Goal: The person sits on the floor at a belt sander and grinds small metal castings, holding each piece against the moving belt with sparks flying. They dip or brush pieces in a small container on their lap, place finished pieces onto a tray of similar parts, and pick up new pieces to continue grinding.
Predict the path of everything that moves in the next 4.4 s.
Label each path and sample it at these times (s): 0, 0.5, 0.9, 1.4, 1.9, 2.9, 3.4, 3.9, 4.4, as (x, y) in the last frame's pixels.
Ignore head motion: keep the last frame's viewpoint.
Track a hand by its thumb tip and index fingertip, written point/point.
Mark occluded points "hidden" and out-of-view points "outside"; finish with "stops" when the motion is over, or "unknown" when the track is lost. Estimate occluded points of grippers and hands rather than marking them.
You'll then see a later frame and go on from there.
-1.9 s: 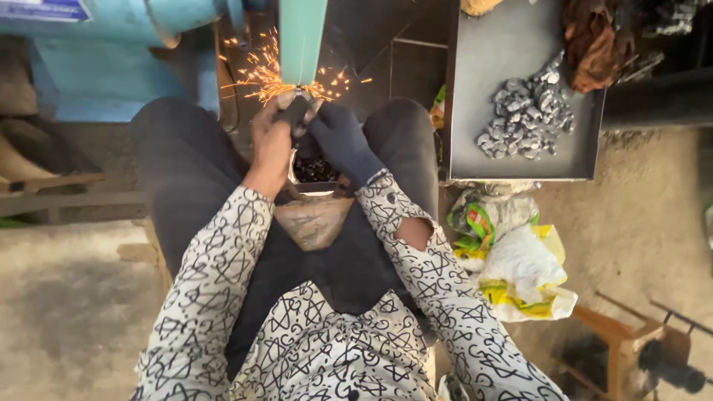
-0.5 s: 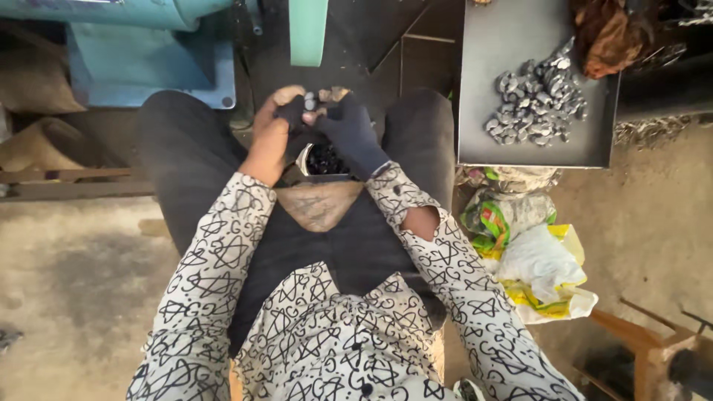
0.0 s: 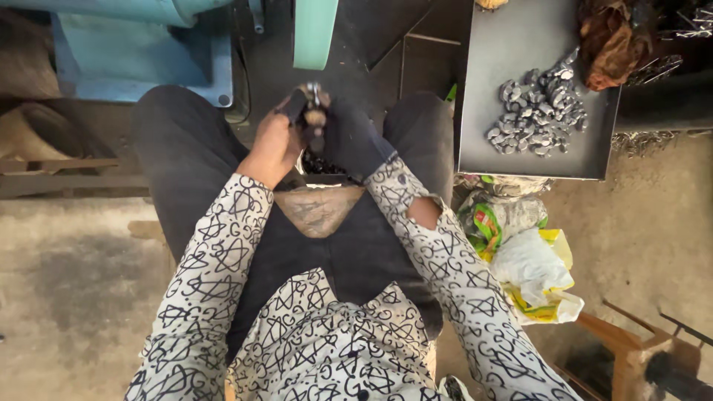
small metal casting: (313, 91) (314, 91) (321, 87) (321, 105) (332, 77) hidden hidden (489, 91) (489, 91)
small metal casting: hidden hidden hidden hidden hidden hidden hidden (328, 94) (314, 83)
left hand: (304, 103)/(313, 92) (304, 109)/(310, 90) (304, 105)/(311, 84) (311, 100)/(318, 93) (314, 95)/(326, 82) (309, 148)/(320, 107) (311, 162)/(326, 131) (318, 111)/(322, 87) (303, 97)/(315, 84)
right hand: (321, 101)/(314, 109) (321, 103)/(322, 102) (331, 93)/(324, 95) (332, 109)/(327, 114) (345, 76)/(336, 77) (420, 93)/(434, 74) (466, 99)/(473, 85) (348, 90)/(349, 80) (321, 94)/(317, 101)

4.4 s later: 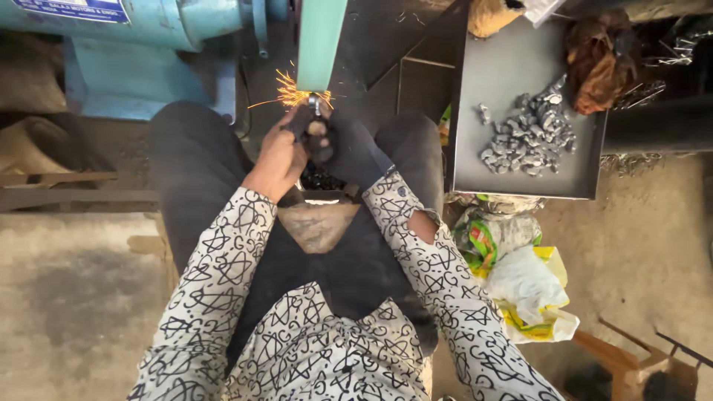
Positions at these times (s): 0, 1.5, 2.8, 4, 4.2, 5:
small metal casting: hidden hidden hidden (303, 149) (324, 106) (327, 101)
left hand: (303, 116)/(315, 105) (310, 125)/(314, 103) (343, 172)/(361, 147) (302, 133)/(312, 120) (306, 122)/(311, 103) (311, 121)/(315, 101)
right hand: (320, 114)/(317, 120) (331, 105)/(329, 101) (443, 108)/(445, 95) (318, 139)/(317, 134) (330, 111)/(324, 115) (333, 101)/(331, 102)

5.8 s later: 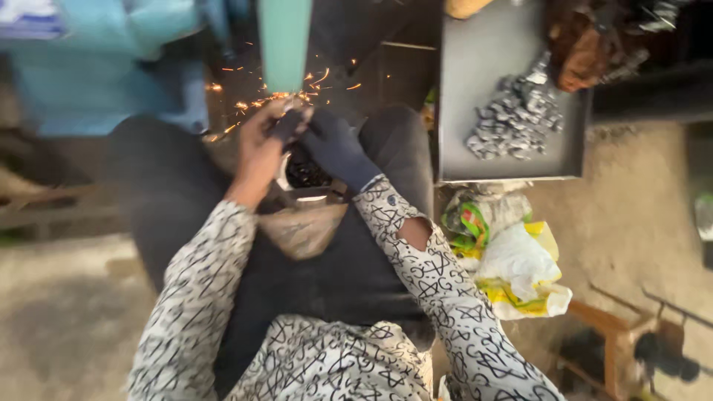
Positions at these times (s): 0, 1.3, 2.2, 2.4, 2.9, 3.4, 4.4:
small metal casting: (294, 104) (295, 103) (312, 95) (308, 116) (297, 126) (307, 115) hidden
left hand: (296, 121)/(301, 106) (281, 117)/(291, 102) (302, 123)/(309, 101) (301, 118)/(306, 107) (284, 119)/(291, 109) (301, 137)/(303, 107) (289, 187)/(303, 153)
right hand: (302, 131)/(302, 123) (297, 110)/(290, 114) (320, 95)/(312, 98) (318, 113)/(312, 123) (296, 134)/(305, 118) (315, 121)/(311, 124) (455, 145)/(478, 127)

